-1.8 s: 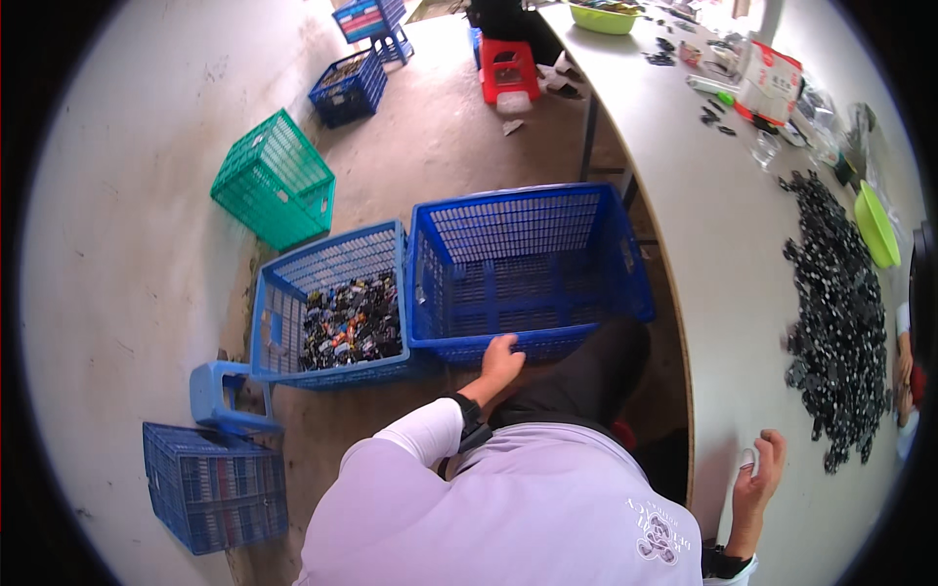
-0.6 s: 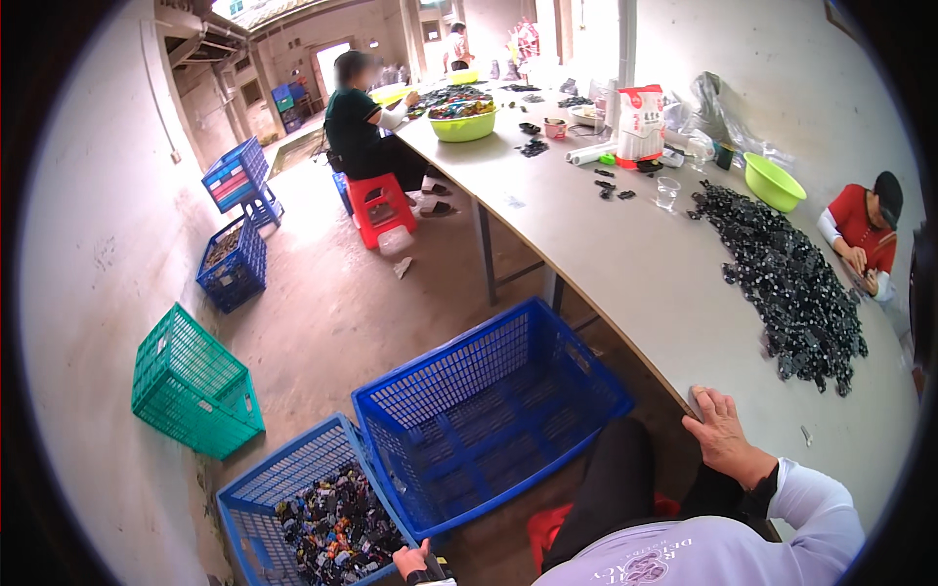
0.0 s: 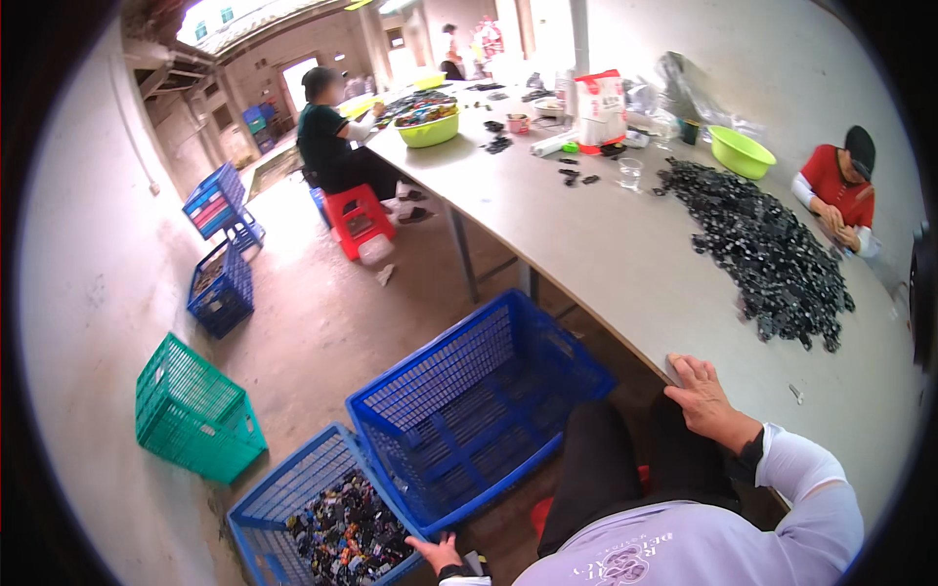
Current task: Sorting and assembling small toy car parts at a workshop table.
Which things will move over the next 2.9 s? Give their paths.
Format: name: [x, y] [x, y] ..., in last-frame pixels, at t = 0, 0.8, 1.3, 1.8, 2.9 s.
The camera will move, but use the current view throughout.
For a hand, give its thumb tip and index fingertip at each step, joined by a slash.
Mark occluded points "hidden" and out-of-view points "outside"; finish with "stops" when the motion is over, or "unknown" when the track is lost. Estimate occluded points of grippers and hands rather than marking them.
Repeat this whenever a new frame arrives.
dark blue plastic crate: [476, 407] [466, 386] [458, 367] [454, 369] [472, 402]
left hand: [413, 535]/[420, 529] [437, 468]/[440, 462] [461, 439]/[462, 444] [494, 430]/[478, 419] [523, 466]/[505, 455]
right hand: [685, 402]/[673, 395] [684, 402]/[674, 397] [685, 410]/[674, 403] [682, 411]/[673, 403] [701, 388]/[690, 366]

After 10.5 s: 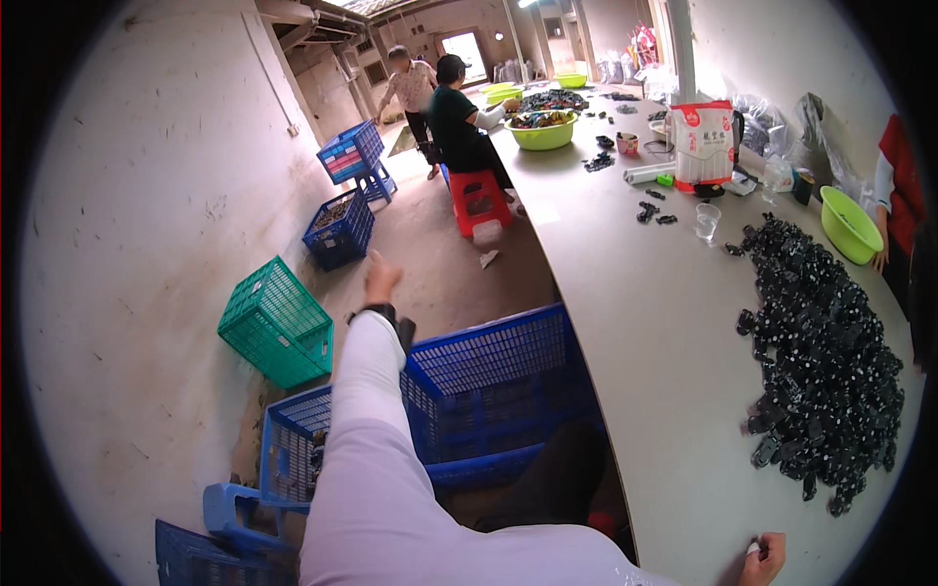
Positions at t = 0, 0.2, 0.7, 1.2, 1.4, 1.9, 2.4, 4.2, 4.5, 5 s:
left hand: [349, 263]/[333, 246] [392, 259]/[368, 244] [610, 295]/[605, 266] [684, 347]/[687, 327] [682, 348]/[686, 333] [671, 341]/[674, 334] [672, 335]/[676, 329] [669, 339]/[674, 335] stops
right hand: [752, 538]/[757, 530] [758, 542]/[763, 534] [758, 548]/[761, 542] [759, 548]/[763, 540] [759, 551]/[763, 542] [751, 559]/[754, 553] [779, 563]/[787, 558] [746, 548]/[748, 540] stops

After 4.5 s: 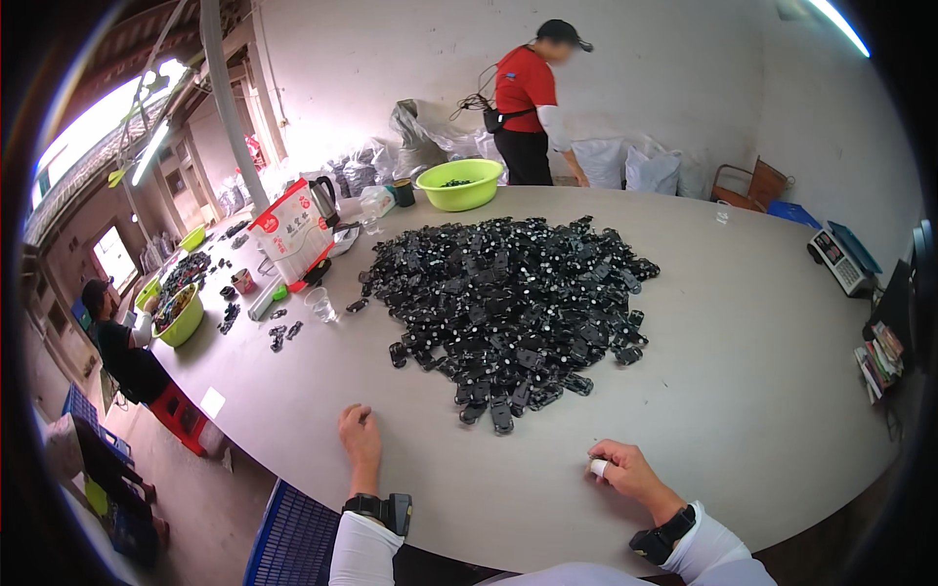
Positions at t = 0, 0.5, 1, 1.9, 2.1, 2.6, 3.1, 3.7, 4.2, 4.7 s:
small silver key: [595, 451] [595, 451] [595, 451] [595, 451] [595, 451] [595, 451] [595, 451] [595, 451] [559, 491] [580, 494]
left hand: [366, 418]/[367, 411] [368, 415]/[369, 410] [368, 416]/[369, 411] [364, 417]/[365, 411] [366, 415]/[366, 408] [436, 404]/[428, 386] [541, 398]/[539, 391] [538, 406]/[536, 396] [531, 446]/[532, 425] [532, 421]/[534, 403]
right hand: [593, 465]/[586, 460] [595, 464]/[590, 459] [594, 464]/[588, 459] [592, 466]/[589, 463] [592, 470]/[589, 468] [594, 472]/[594, 472] [573, 478]/[572, 474] [575, 437]/[569, 428] [577, 492]/[571, 482] [587, 446]/[591, 427]

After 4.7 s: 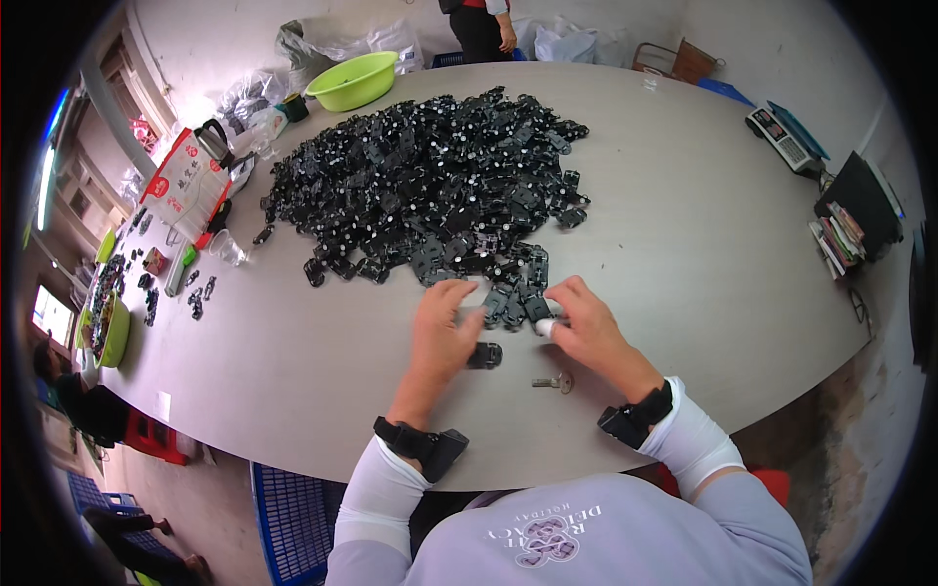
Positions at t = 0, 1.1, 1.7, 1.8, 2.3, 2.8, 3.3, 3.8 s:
black toy car chassis: hidden [480, 300] [478, 300] [480, 307] [477, 326] hidden hidden hidden
left hand: [478, 310]/[475, 289] [462, 300]/[474, 325] [456, 297]/[462, 312] [458, 300]/[463, 314] [461, 299]/[457, 289] [487, 323]/[476, 287] [492, 315]/[452, 256] [478, 298]/[464, 262]
right hand: [548, 328]/[547, 304] [548, 284]/[548, 258] [533, 319]/[526, 274] [524, 332]/[514, 290] [527, 318]/[516, 300] [532, 315]/[523, 297] [531, 256]/[520, 225] [542, 296]/[525, 264]

